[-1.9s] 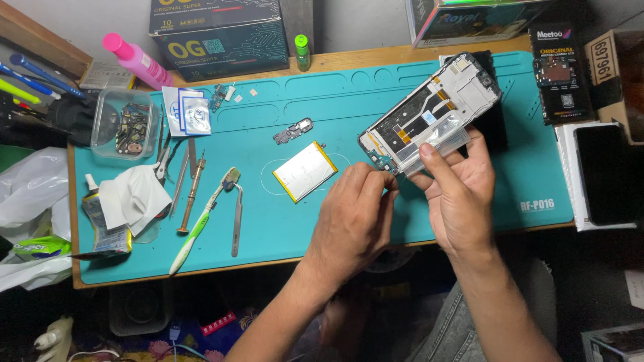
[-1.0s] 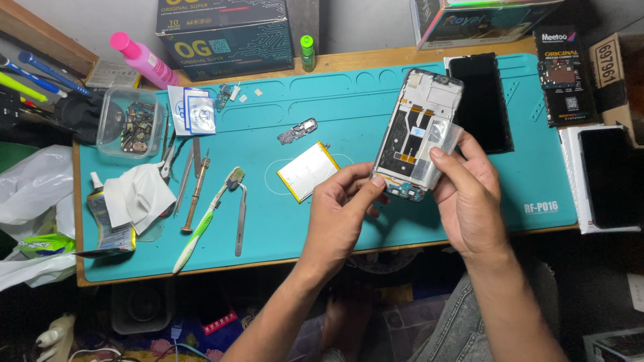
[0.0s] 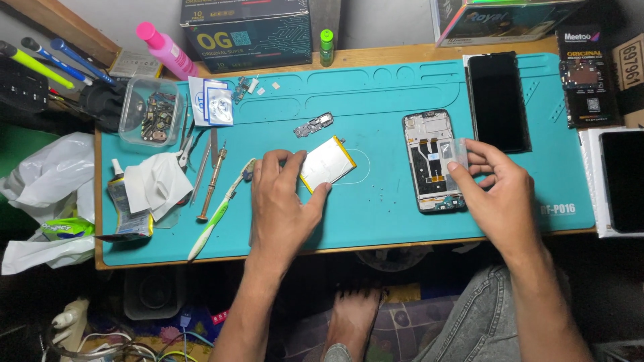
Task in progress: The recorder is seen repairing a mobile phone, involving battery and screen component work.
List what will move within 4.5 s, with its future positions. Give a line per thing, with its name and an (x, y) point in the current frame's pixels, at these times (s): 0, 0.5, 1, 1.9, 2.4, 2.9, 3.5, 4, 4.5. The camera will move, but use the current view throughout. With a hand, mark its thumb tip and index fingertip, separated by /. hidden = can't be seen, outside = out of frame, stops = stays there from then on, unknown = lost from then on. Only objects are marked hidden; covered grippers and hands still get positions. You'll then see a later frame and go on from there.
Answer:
silver phone battery with yellow edges: (327, 165) (331, 176) (350, 197) (240, 292) outside outside (148, 355) (137, 355) outside
small blue battery charging board: hidden hidden hidden (169, 323) (169, 323) (165, 325) (160, 328) (146, 333) (147, 339)
left hand: (324, 188)/(302, 156) (326, 183)/(319, 169) (354, 220)/(342, 186) (259, 249)/(265, 244) (113, 361)/(138, 345) (119, 361)/(129, 355) (162, 328)/(147, 336) (138, 345)/(140, 339) (136, 351)/(135, 344)
right hand: (452, 167)/(464, 142) (363, 187)/(355, 160) (371, 185)/(355, 165) (306, 236)/(297, 233) (195, 318)/(199, 321) (144, 357)/(152, 348) (174, 313)/(179, 307) (164, 322)/(165, 314) (147, 340)/(148, 330)

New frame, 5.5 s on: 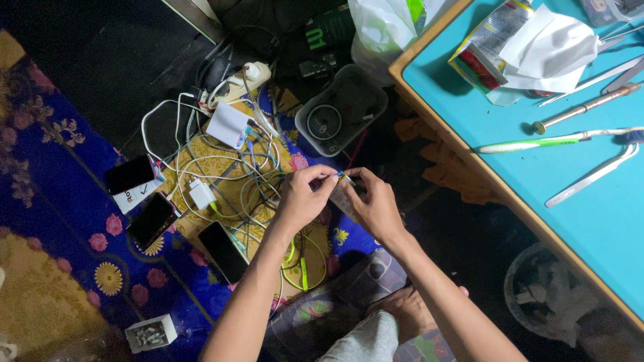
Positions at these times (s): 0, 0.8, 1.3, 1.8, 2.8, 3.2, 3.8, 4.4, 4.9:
silver phone battery with yellow edges: (344, 197) (341, 201) (343, 199) (341, 195) (332, 183) (334, 183) (338, 189) stops
small blue battery charging board: (338, 176) (336, 174) (337, 172) (337, 172) hidden hidden (315, 176) stops
blue USB cable: (253, 161) (253, 161) (253, 161) (253, 161) (253, 161) (253, 161) (253, 161) (253, 161) (288, 194)
tablet in red case: (378, 156) (378, 156) (378, 156) (378, 156) (378, 156) (378, 156) (387, 172) (410, 185) (402, 180)
left hand: (335, 176)/(335, 173) (332, 175)/(334, 173) (334, 174)/(335, 171) (332, 172)/(333, 170) (314, 162)/(316, 162) (315, 163)/(314, 162) (375, 176)/(368, 141) (396, 173)/(372, 154) (258, 162)/(257, 160)
right hand: (343, 185)/(347, 174) (340, 184)/(344, 173) (342, 183)/(347, 170) (343, 184)/(347, 172) (344, 193)/(341, 174) (350, 198)/(347, 182) (444, 195)/(442, 181) (456, 222)/(453, 208) (395, 207)/(394, 187)

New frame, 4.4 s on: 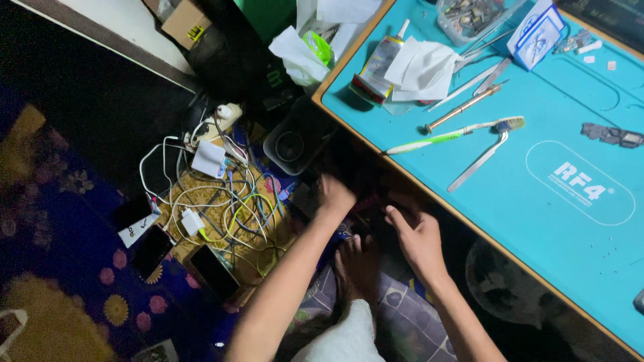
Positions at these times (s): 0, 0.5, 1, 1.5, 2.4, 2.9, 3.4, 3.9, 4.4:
blue USB cable: (257, 213) (267, 206) (267, 217) (240, 190) (248, 194) (267, 202) hidden hidden hidden
left hand: (348, 177)/(327, 164) (236, 182)/(235, 181) (224, 200)/(224, 201) (225, 184)/(224, 186) (239, 196)/(237, 194) (243, 199)/(242, 193) unknown
right hand: (391, 209)/(391, 199) (336, 201)/(337, 186) (309, 206)/(313, 195) (275, 204)/(276, 193) (254, 203)/(258, 189) (260, 200)/(261, 201) (424, 228)/(423, 224) outside outside

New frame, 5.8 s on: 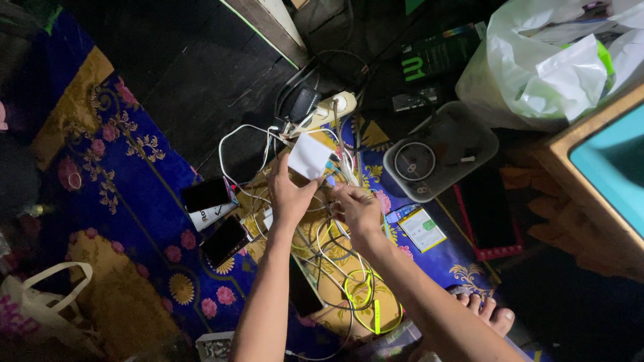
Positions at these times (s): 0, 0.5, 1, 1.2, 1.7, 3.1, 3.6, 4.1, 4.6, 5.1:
blue USB cable: (334, 184) (334, 177) (330, 177) (332, 176) (331, 173) (363, 222) stops
white multi-port USB charger: (310, 156) (308, 160) (306, 161) (307, 161) (307, 158) (301, 141) stops
left hand: (320, 179)/(291, 152) (318, 184)/(288, 158) (317, 186)/(290, 159) (317, 186)/(287, 157) (317, 182)/(287, 154) (307, 164)/(286, 150) (310, 161)/(283, 140) (316, 163)/(278, 135) (321, 156)/(273, 140) (316, 159)/(277, 140)
right hand: (337, 188)/(333, 186) (338, 180)/(335, 178) (334, 180)/(336, 177) (336, 179)/(338, 173) (334, 179)/(337, 169) (510, 300)/(507, 283) (521, 296)/(519, 279) (501, 286)/(500, 266) (448, 289)/(447, 271) (450, 289)/(448, 270)

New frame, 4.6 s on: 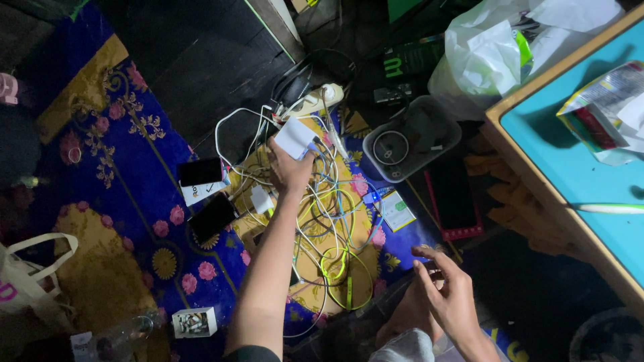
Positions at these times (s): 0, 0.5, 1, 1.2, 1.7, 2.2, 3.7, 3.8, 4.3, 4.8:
left hand: (312, 153)/(270, 137) (307, 157)/(273, 137) (312, 163)/(274, 135) (310, 160)/(280, 133) (305, 154)/(278, 137) (301, 160)/(293, 153) (300, 166)/(292, 156) (301, 167)/(292, 154) (305, 164)/(297, 156) (416, 187)/(426, 179)
right hand: (417, 265)/(416, 249) (418, 266)/(418, 250) (422, 270)/(424, 253) (414, 283)/(416, 268) (418, 284)/(416, 270) (418, 285)/(417, 270) (444, 285)/(456, 275) (444, 284)/(456, 274) (442, 288)/(450, 278) (433, 260)/(428, 247)

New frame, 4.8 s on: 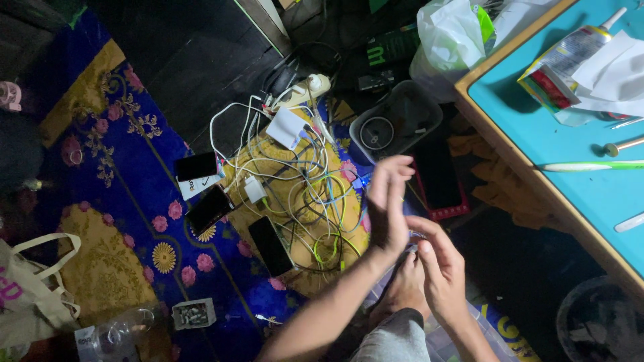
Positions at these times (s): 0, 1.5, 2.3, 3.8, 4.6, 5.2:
left hand: (390, 170)/(403, 164) (402, 216)/(400, 214) outside outside outside outside
right hand: (411, 242)/(407, 231) (368, 256)/(375, 236) outside outside outside outside

